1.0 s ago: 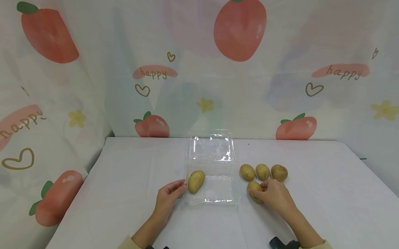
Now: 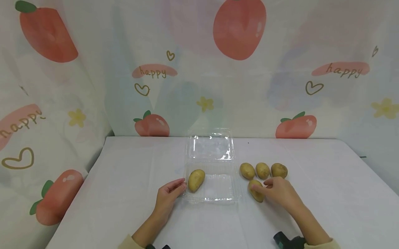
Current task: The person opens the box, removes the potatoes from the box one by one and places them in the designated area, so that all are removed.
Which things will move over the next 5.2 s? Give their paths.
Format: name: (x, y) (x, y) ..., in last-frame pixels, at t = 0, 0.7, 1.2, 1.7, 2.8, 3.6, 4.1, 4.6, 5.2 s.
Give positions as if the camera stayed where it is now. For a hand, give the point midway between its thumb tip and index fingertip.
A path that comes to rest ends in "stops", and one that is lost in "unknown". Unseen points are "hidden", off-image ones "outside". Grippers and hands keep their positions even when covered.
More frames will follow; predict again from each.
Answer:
right hand: (265, 186) (248, 173) (234, 173) (227, 174) (212, 178) (202, 185) stops

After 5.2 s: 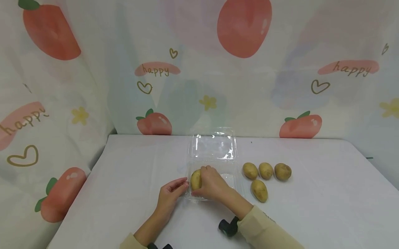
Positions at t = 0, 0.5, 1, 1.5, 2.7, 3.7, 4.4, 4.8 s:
long yellow potato: (198, 180) (198, 179) (202, 176) (207, 174) (243, 172) (269, 180) (276, 186) (275, 188)
right hand: (204, 185) (205, 184) (209, 180) (213, 176) (247, 174) (274, 180) (279, 186) (279, 189)

